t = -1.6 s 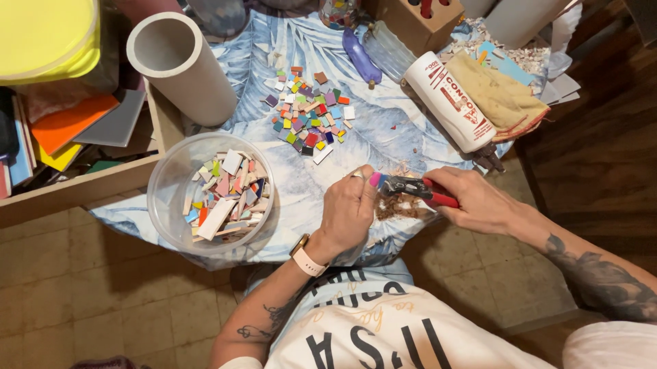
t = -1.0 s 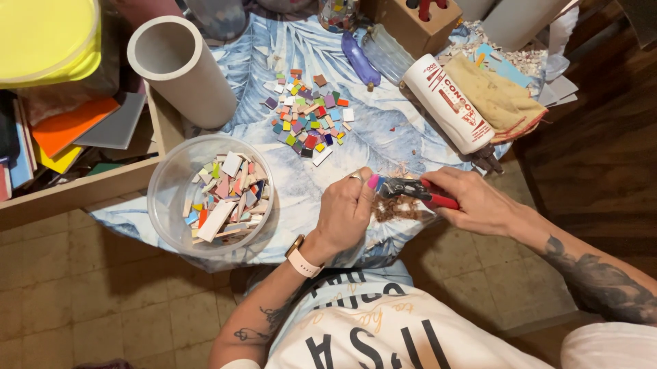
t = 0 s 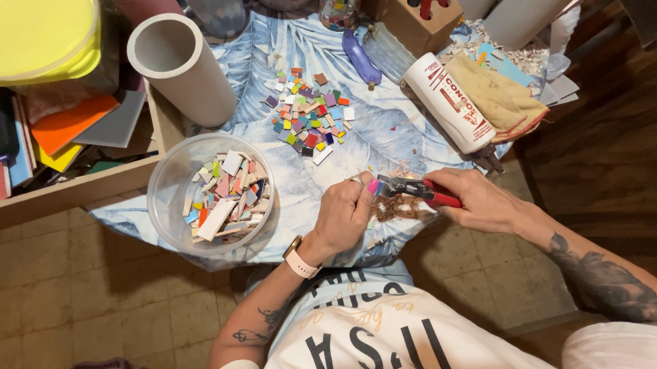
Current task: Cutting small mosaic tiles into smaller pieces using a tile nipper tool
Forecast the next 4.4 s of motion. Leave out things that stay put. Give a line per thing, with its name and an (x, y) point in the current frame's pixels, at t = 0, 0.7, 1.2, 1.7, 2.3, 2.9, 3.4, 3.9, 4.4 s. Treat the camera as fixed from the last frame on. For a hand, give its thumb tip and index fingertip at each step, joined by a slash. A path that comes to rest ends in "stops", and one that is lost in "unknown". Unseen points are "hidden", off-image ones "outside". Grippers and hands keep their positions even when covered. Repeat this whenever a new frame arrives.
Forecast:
red-handled tile nippers: (419, 190) (419, 194) (422, 189) (430, 181) (425, 165) (421, 189) (421, 186) stops
small blue tile piece: (380, 188) (382, 190) (380, 188) (394, 201) (388, 182) (381, 192) stops
left hand: (373, 184)/(366, 204) (376, 186)/(370, 205) (376, 184)/(372, 204) (392, 198)/(373, 218) (382, 179)/(379, 201) (375, 186)/(355, 209) (376, 184)/(371, 197) stops
right hand: (439, 209)/(423, 187) (441, 214)/(427, 197) (443, 208)/(435, 196) (398, 215)/(407, 188) (413, 186)/(413, 165) (444, 205)/(431, 188) (451, 205)/(437, 187) stops

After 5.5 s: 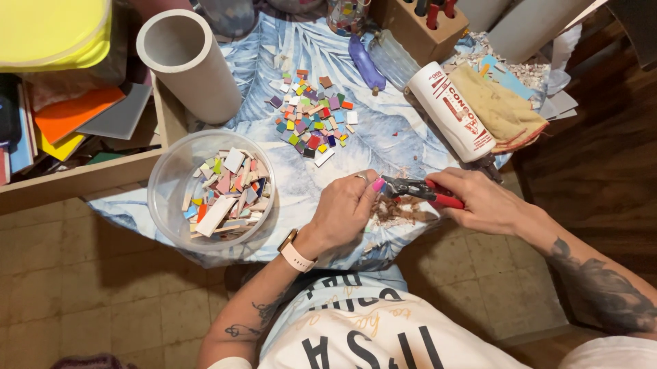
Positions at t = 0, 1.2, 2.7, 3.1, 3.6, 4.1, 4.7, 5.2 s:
red-handled tile nippers: (421, 192) (422, 193) (424, 196) (426, 195) (444, 171) (448, 175) (426, 171) (406, 182)
small blue tile piece: (383, 188) (384, 188) (389, 189) (391, 190) (380, 182) (380, 183) (389, 183) (397, 205)
left hand: (377, 183)/(372, 198) (379, 185)/(374, 200) (385, 184)/(376, 201) (383, 185)/(376, 200) (378, 179)/(392, 196) (381, 200)/(392, 186) (383, 208)/(399, 193) (392, 203)/(394, 220)
right hand: (445, 211)/(425, 185) (445, 211)/(428, 188) (441, 214)/(426, 189) (447, 215)/(434, 196) (437, 197)/(437, 197) (441, 193)/(439, 204) (386, 205)/(405, 168) (404, 206)/(396, 179)

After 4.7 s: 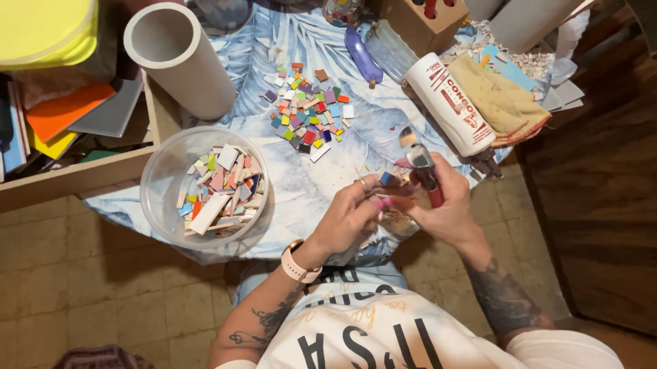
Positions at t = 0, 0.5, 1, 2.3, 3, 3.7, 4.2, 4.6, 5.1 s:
red-handled tile nippers: (423, 166) (403, 177) (421, 160) (414, 188) (416, 188) (415, 190) (415, 189) (422, 184) (447, 156)
small blue tile piece: (386, 178) (393, 201) hidden (373, 185) (375, 188) (374, 188) (375, 187) (370, 184) (372, 183)
left hand: (380, 203)/(397, 188) (388, 199)/(390, 216) (374, 187)/(376, 208) (368, 180)/(367, 191) (369, 183)/(367, 195) (369, 184)/(366, 197) (369, 182)/(367, 197) (366, 177)/(361, 197) (359, 198)/(366, 200)
right hand: (382, 201)/(401, 163) (400, 202)/(392, 175) (424, 183)/(416, 162) (441, 205)/(423, 188) (443, 207)/(420, 181) (440, 208)/(421, 190) (440, 209)/(426, 194) (442, 205)/(424, 180) (447, 186)/(439, 166)

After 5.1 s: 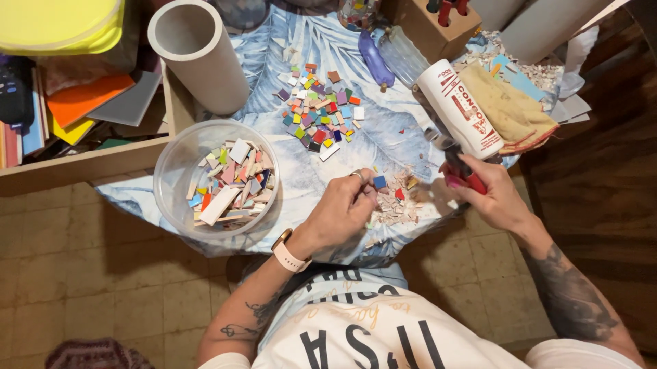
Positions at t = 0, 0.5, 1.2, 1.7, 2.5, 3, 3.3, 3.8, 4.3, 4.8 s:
red-handled tile nippers: (455, 160) (442, 161) (471, 140) (472, 130) (434, 147) (426, 139) (427, 138) (429, 132) (428, 138) (436, 136)
small blue tile piece: (380, 182) (393, 184) hidden hidden hidden hidden hidden hidden hidden hidden
left hand: (367, 197)/(374, 199) (377, 208)/(395, 198) (342, 145)/(339, 142) (317, 96)/(308, 82) (174, 176)/(176, 175) (166, 183)/(185, 162) (181, 171)/(186, 173) (227, 183)/(213, 173) (224, 182)/(216, 178) (200, 168)/(206, 146)
right hand: (453, 189)/(447, 169) (412, 200)/(417, 172) (428, 163)/(436, 148) (432, 155)/(435, 143) (407, 161)/(412, 155) (400, 165)/(407, 153) (401, 164)/(408, 153) (403, 161)/(410, 149) (408, 164)/(411, 155) (413, 164)/(414, 152)

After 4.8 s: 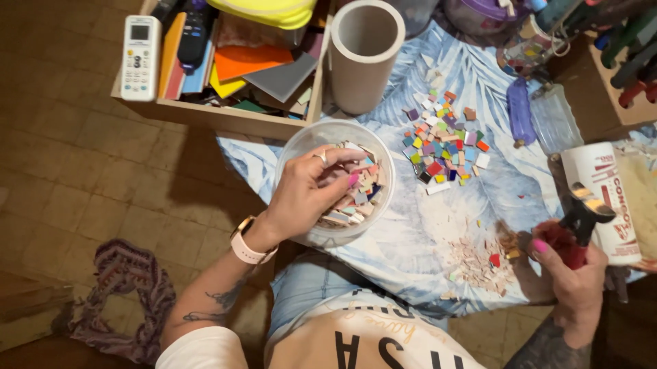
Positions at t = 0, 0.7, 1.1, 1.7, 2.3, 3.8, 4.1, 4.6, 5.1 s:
red-handled tile nippers: (580, 225) (578, 222) (578, 222) (579, 225) (565, 230) (559, 222) (565, 231) (530, 248) (458, 209)
small salmon tile piece: hidden (361, 157) (361, 164) (369, 210) (369, 210) (369, 210) (369, 210) (369, 210) hidden
triangular dusty pink tile piece: hidden hidden hidden hidden hidden (475, 220) (486, 232) (495, 239) (412, 213)
left hand: (351, 176)/(364, 158) (350, 172)/(357, 149) (353, 178)/(362, 156) (321, 162)/(331, 147) (336, 177)/(334, 173) (481, 238)/(477, 217) (484, 233)/(487, 223) (488, 239)/(489, 235) (409, 219)/(411, 212)
right hand: (538, 243)/(542, 230) (536, 240)/(543, 227) (536, 240)/(544, 228) (533, 242)/(541, 230) (526, 247)/(533, 234) (531, 243)/(540, 236) (543, 248)/(550, 240) (550, 278)/(538, 242) (501, 236)/(472, 209)

